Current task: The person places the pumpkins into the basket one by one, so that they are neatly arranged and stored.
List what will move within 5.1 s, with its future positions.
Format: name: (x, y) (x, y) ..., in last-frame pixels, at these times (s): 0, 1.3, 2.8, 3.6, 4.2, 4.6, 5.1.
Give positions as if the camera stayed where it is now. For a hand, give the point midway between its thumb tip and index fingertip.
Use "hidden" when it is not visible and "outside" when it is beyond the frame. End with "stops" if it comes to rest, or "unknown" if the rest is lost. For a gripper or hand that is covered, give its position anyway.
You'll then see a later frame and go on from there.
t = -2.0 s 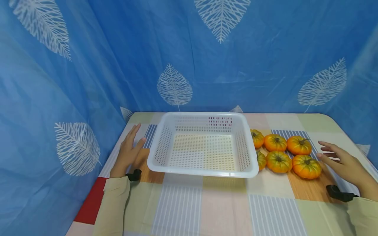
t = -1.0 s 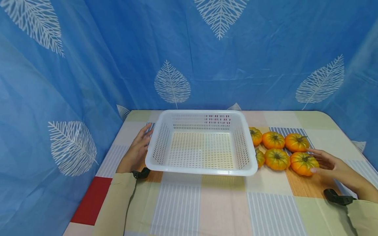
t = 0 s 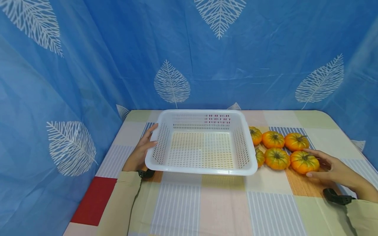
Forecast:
small orange pumpkin: (304, 163) (302, 153) (273, 141) (254, 133) (236, 133) (233, 130) (224, 128)
right hand: (308, 160) (306, 152) (279, 139) (260, 133) (239, 131) (236, 129) (228, 126)

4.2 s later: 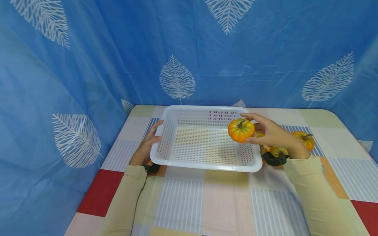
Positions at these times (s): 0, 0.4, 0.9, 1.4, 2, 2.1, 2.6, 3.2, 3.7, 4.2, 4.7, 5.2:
small orange pumpkin: (241, 130) (238, 127) (229, 124) (213, 123) (199, 122) (197, 121) (190, 119) (185, 121) (182, 126) (184, 130) (181, 129) (181, 129)
right hand: (245, 128) (241, 126) (233, 123) (217, 122) (203, 121) (201, 120) (193, 117) (188, 120) (185, 124) (186, 128) stops

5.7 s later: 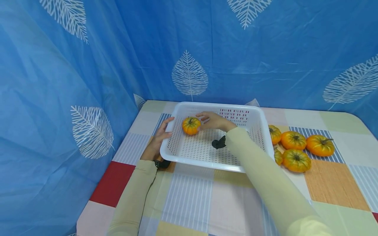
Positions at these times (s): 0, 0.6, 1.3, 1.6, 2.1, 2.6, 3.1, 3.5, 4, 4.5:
right hand: (198, 122) (198, 116) (199, 107) (201, 107) (205, 111) (212, 116) (221, 123) (231, 129) (246, 130) (258, 132)

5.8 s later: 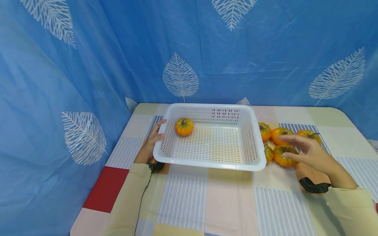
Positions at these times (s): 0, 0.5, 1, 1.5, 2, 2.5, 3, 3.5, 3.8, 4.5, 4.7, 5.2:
small orange pumpkin: (285, 156) (285, 156) (285, 156) (286, 155) (287, 155) (289, 151) (288, 148) (280, 141) (275, 139) (254, 135) (249, 135) (239, 132)
right hand: (283, 147) (292, 150) (293, 153) (291, 155) (292, 154) (295, 150) (294, 147) (286, 140) (281, 138) (262, 135) (256, 134) (245, 131)

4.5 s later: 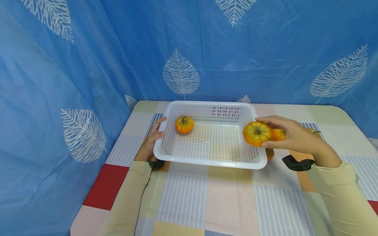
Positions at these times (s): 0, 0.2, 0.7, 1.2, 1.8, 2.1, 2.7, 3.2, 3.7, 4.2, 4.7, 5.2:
small orange pumpkin: (258, 134) (253, 133) (243, 130) (234, 125) (222, 121) (216, 118) (208, 116) (204, 119) (204, 125) stops
right hand: (263, 133) (257, 132) (246, 129) (237, 123) (225, 118) (219, 116) (211, 114) (207, 118) (206, 123) stops

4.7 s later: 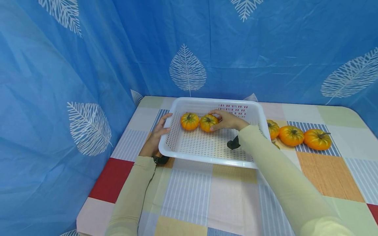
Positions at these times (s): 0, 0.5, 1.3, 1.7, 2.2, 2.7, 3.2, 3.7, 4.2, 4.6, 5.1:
right hand: (211, 121) (213, 120) (216, 112) (216, 111) (220, 112) (229, 114) (244, 117) (256, 124) (269, 131) (277, 136) (283, 136)

